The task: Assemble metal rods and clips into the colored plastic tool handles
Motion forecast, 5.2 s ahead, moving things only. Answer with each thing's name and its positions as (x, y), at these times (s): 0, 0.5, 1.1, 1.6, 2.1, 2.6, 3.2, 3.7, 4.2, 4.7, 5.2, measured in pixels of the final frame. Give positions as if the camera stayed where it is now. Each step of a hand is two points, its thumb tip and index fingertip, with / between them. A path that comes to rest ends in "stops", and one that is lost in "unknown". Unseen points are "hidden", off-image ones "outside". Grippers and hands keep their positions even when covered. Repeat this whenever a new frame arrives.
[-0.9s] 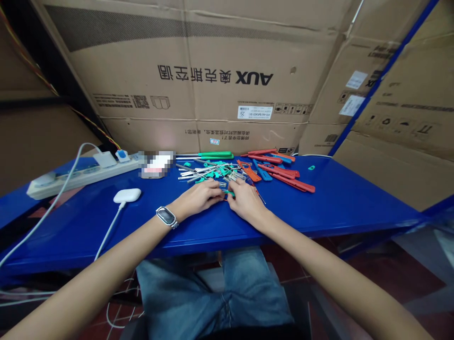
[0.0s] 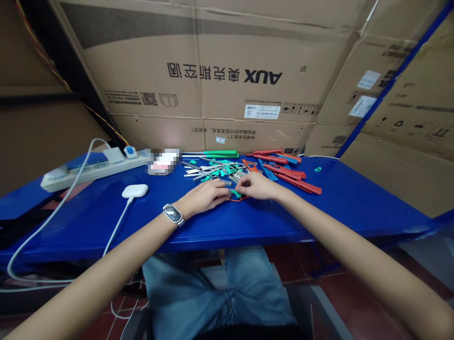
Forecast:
right hand: (238, 190)/(236, 194) (245, 190)/(245, 189) (244, 192)/(243, 193) (244, 193)/(243, 193) (243, 193)/(242, 193) (250, 191)/(245, 194) (243, 201)/(241, 194) (235, 197)/(237, 197) (239, 197)/(233, 196) (238, 194)/(235, 195) (237, 195)/(237, 200)

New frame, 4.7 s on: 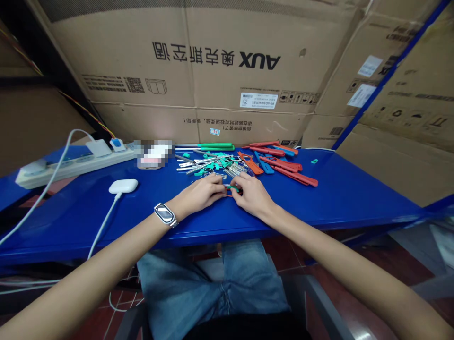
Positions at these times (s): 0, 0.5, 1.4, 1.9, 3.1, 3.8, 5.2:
long silver metal tube: hidden hidden hidden hidden (180, 190) (191, 191) (184, 187)
left hand: (227, 194)/(226, 198) (227, 195)/(225, 197) (224, 186)/(225, 189) (221, 187)/(223, 189) (211, 191)/(216, 192) (205, 191)/(211, 191) (210, 189)/(217, 190)

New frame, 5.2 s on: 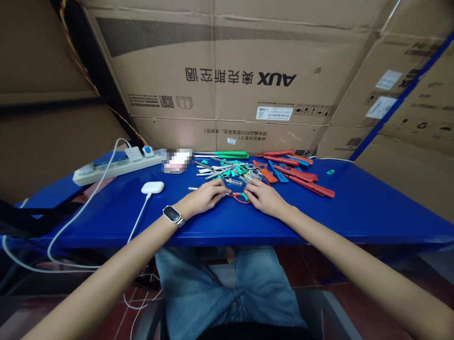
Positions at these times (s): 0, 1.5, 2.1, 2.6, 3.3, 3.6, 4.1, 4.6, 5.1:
orange handle base shell: (245, 198) (234, 199) (244, 201) (250, 198) stops
orange handle cover shell: (267, 174) (267, 174) (267, 174) (267, 174) (267, 174) (267, 174) (266, 168) (256, 175) (252, 184)
long silver metal tube: (204, 191) (208, 197) (213, 196) (200, 198) (199, 194) (200, 195) (200, 193) hidden hidden
left hand: (228, 194)/(233, 195) (225, 196)/(229, 197) (227, 200)/(231, 194) (235, 199)/(238, 198) (229, 196)/(235, 192) (221, 195)/(235, 186) (252, 168)/(256, 168) (243, 185)/(247, 169) (236, 184)/(240, 180)
right hand: (245, 192)/(245, 196) (233, 196)/(231, 198) (242, 185)/(237, 187) (256, 207)/(250, 191) (260, 198)/(253, 189) (265, 190)/(258, 185) (264, 171)/(265, 168) (255, 177)/(249, 177) (248, 192)/(244, 183)

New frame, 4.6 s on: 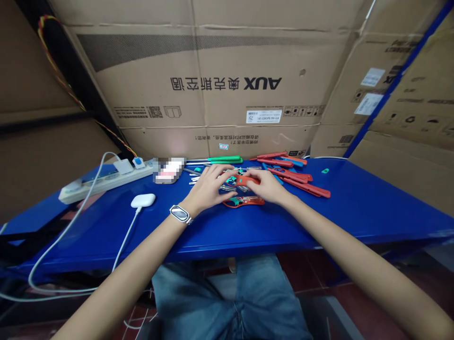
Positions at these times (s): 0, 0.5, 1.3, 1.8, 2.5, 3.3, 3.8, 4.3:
orange handle base shell: (244, 201) (244, 201) (241, 204) (244, 202) (244, 205) (247, 206) (234, 196) (232, 190)
orange handle cover shell: (249, 180) (245, 191) (243, 199) (247, 199) (244, 202) (247, 203) (234, 194) (232, 188)
long silver metal tube: hidden hidden (189, 206) (191, 206) (195, 200) (191, 201) (185, 185) (197, 160)
green plastic trigger: (236, 201) (236, 201) (234, 201) (235, 200) (235, 204) hidden hidden (223, 190)
left hand: (236, 192)/(239, 175) (228, 191)/(232, 187) (223, 203)/(229, 195) (242, 205)/(238, 199) (241, 209)/(239, 197) (235, 207)/(237, 203) (231, 198)/(231, 190) (222, 168)/(228, 180)
right hand: (248, 183)/(242, 183) (241, 199)/(237, 189) (242, 206)/(237, 197) (244, 206)/(238, 196) (246, 199)/(248, 201) (244, 211)/(260, 208) (230, 202)/(233, 197) (225, 189)/(231, 199)

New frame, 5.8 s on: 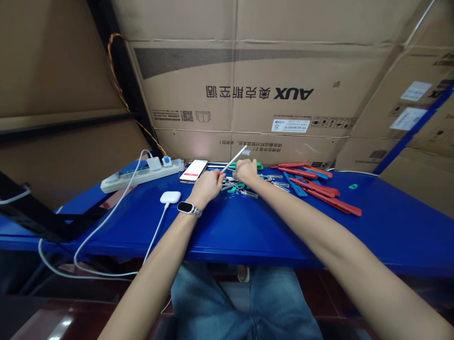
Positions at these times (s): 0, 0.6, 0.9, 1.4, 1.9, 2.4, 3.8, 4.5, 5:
orange handle base shell: (216, 180) (219, 187) (228, 194) (227, 198) (226, 198) stops
orange handle cover shell: (217, 179) (219, 185) (228, 193) (227, 196) (226, 196) stops
long silver metal tube: (236, 158) (245, 164) (265, 173) (273, 176) (273, 175) (272, 176) (269, 183) (265, 187) (265, 187)
left hand: (224, 175)/(221, 182) (230, 179)/(227, 186) (247, 187)/(243, 191) (250, 191)/(245, 193) (249, 190)/(244, 193) (250, 191)/(244, 194) stops
right hand: (235, 174)/(237, 170) (245, 162)/(246, 163) (259, 178)/(261, 179) (259, 169)/(262, 185) (257, 171)/(262, 182) (256, 173)/(258, 186) (288, 165)/(282, 167) (280, 173)/(286, 189) (279, 169)/(283, 190)

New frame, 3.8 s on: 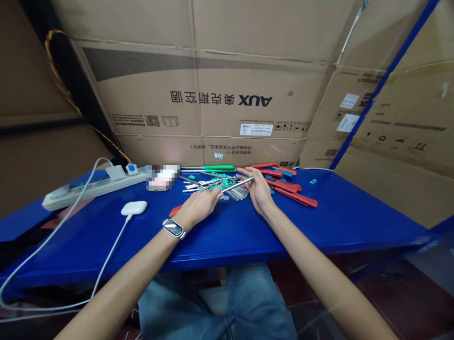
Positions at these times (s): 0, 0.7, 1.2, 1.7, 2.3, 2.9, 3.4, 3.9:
left hand: (221, 195)/(217, 197) (220, 198)/(216, 200) (221, 197)/(216, 200) (219, 198)/(214, 201) (219, 199)/(215, 202) (223, 199)/(218, 202) (225, 199)/(221, 201) (217, 198)/(222, 180)
right hand: (252, 167)/(248, 169) (246, 175)/(253, 190) (244, 171)/(250, 191) (248, 175)/(255, 191) (247, 176)/(256, 192) (249, 177)/(258, 193) (247, 180)/(256, 194) unknown

